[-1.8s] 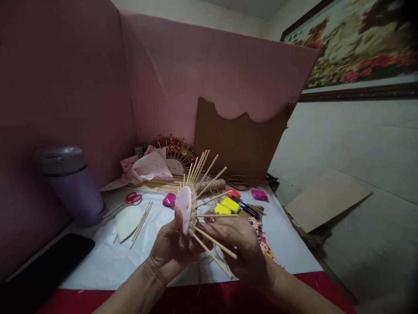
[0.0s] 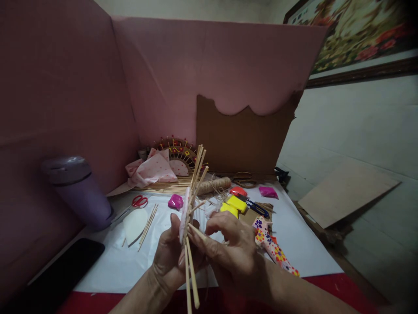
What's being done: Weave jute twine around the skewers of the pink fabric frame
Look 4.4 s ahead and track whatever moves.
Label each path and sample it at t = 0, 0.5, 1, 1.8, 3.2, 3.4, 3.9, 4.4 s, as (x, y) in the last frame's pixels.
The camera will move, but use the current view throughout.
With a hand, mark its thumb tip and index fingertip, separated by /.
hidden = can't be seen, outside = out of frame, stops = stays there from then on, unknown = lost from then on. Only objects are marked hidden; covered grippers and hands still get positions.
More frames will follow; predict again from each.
pink fabric semicircle frame with skewers: (185, 215) (187, 212) (182, 204) (172, 200) (169, 200) stops
left hand: (180, 213)/(192, 235) (181, 212)/(189, 240) (189, 207)/(196, 231) (197, 211)/(198, 239) (195, 210)/(199, 237) (194, 210)/(200, 236) (193, 210)/(199, 234) (193, 210)/(198, 221)
right hand: (211, 248)/(191, 234) (216, 244)/(201, 230) (213, 206)/(218, 213) (214, 215)/(212, 219) (216, 217)/(210, 216) (217, 216)/(211, 214) (213, 220)/(205, 215) (214, 219)/(208, 218)

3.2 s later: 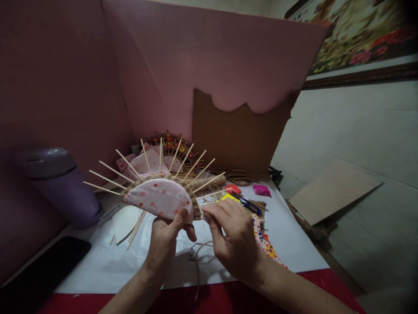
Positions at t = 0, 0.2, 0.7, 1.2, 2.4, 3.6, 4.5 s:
pink fabric semicircle frame with skewers: (160, 197) (159, 198) (159, 198) (158, 199) (159, 203) (157, 202) (175, 213)
left hand: (187, 208)/(191, 235) (186, 208)/(192, 234) (185, 208)/(191, 233) (185, 207)/(190, 219) (186, 210)/(192, 227) (179, 202)/(188, 225) (199, 219)/(205, 231)
right hand: (208, 215)/(202, 214) (210, 214)/(204, 212) (205, 218)/(197, 212) (206, 217)/(200, 216) (206, 213)/(203, 219) (204, 223)/(208, 238) (209, 237)/(206, 229)

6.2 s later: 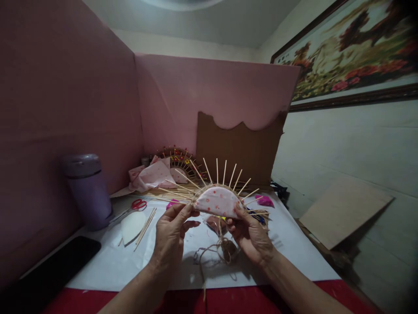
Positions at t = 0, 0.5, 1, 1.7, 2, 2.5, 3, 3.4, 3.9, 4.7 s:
pink fabric semicircle frame with skewers: (217, 201) (218, 200) (218, 201) (222, 207) (226, 210) (228, 203) (241, 192) (245, 165) (220, 225) (217, 228)
left hand: (194, 206)/(190, 207) (194, 206)/(190, 207) (191, 208)/(195, 206) (189, 211)/(192, 210) (191, 213)/(197, 211) (199, 217)/(217, 226) (214, 219)/(213, 212) (191, 201)/(194, 199) (203, 212)/(204, 219) (201, 213)/(199, 222)
right hand: (235, 206)/(235, 206) (234, 207)/(235, 206) (245, 199)/(230, 205) (235, 214)/(233, 198) (237, 215)/(235, 197) (242, 205)/(242, 199) (254, 194)/(253, 198) (254, 168)/(252, 177) (223, 210)/(230, 219) (217, 213)/(228, 218)

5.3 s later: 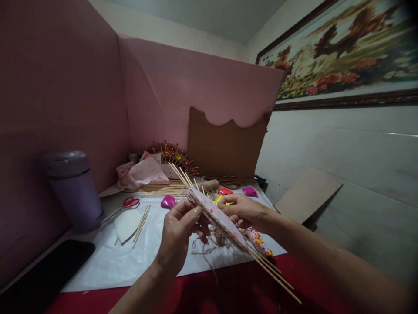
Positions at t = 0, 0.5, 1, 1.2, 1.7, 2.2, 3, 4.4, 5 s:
pink fabric semicircle frame with skewers: (217, 216) (213, 213) (213, 205) (207, 205) (199, 207) (194, 196) (191, 186) (196, 188) (190, 161)
floral hot glue gun: (257, 241) (257, 241) (257, 241) (257, 241) (257, 241) (257, 241) (257, 241) (257, 241) (252, 222)
left hand: (202, 207)/(203, 215) (196, 202)/(198, 212) (195, 200)/(189, 194) (187, 194)/(178, 183) (194, 197)/(187, 182) (194, 195)/(183, 181) (193, 197)/(175, 178) (193, 173)/(180, 172) (191, 150)/(178, 150)
right hand: (214, 205)/(221, 211) (213, 199)/(219, 207) (213, 195)/(214, 203) (204, 195)/(208, 204) (199, 196)/(198, 205) (206, 198)/(203, 199) (208, 195)/(204, 198) (232, 177)/(232, 181) (250, 232)/(250, 223)

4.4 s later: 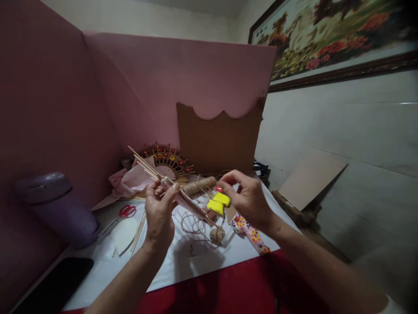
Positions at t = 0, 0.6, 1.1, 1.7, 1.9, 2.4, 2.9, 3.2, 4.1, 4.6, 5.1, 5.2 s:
pink fabric semicircle frame with skewers: (182, 198) (172, 170) (181, 176) (183, 177) (184, 179) (184, 180) (185, 180) (184, 180) (185, 179) (186, 181) stops
floral hot glue gun: (249, 232) (246, 224) (270, 212) (210, 193) (208, 192) (208, 191) (208, 192) (210, 193) (215, 196) stops
left hand: (177, 183)/(164, 182) (171, 160)/(159, 160) (173, 164)/(161, 164) (180, 168)/(171, 168) (181, 168)/(173, 169) (182, 169)/(175, 171) (181, 169)/(176, 172) (181, 168)/(176, 172) (177, 166)/(174, 171) (181, 168)/(178, 172) stops
right hand: (220, 182)/(221, 185) (247, 230)/(247, 220) (256, 221)/(255, 216) (206, 207)/(203, 227) (204, 205)/(201, 225) (204, 205)/(201, 224) (203, 203)/(202, 225) (205, 205)/(204, 224) (208, 208)/(207, 231) stops

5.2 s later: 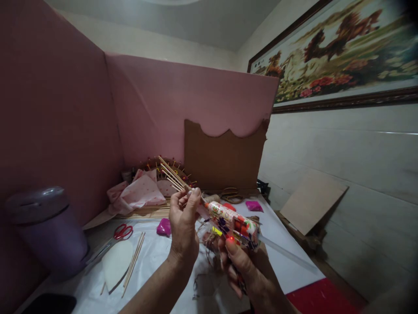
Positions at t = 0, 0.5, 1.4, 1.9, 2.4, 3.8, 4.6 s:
pink fabric semicircle frame with skewers: (200, 205) (200, 204) (200, 205) (200, 205) (200, 204) (200, 208) (213, 218)
floral hot glue gun: (233, 223) (234, 224) (235, 225) (230, 220) hidden (248, 258) (248, 258)
left hand: (196, 190)/(189, 192) (195, 189)/(189, 193) (196, 189)/(189, 192) (196, 190)/(190, 194) (188, 185)/(183, 191) (182, 179)/(180, 185) (201, 190)/(197, 194)

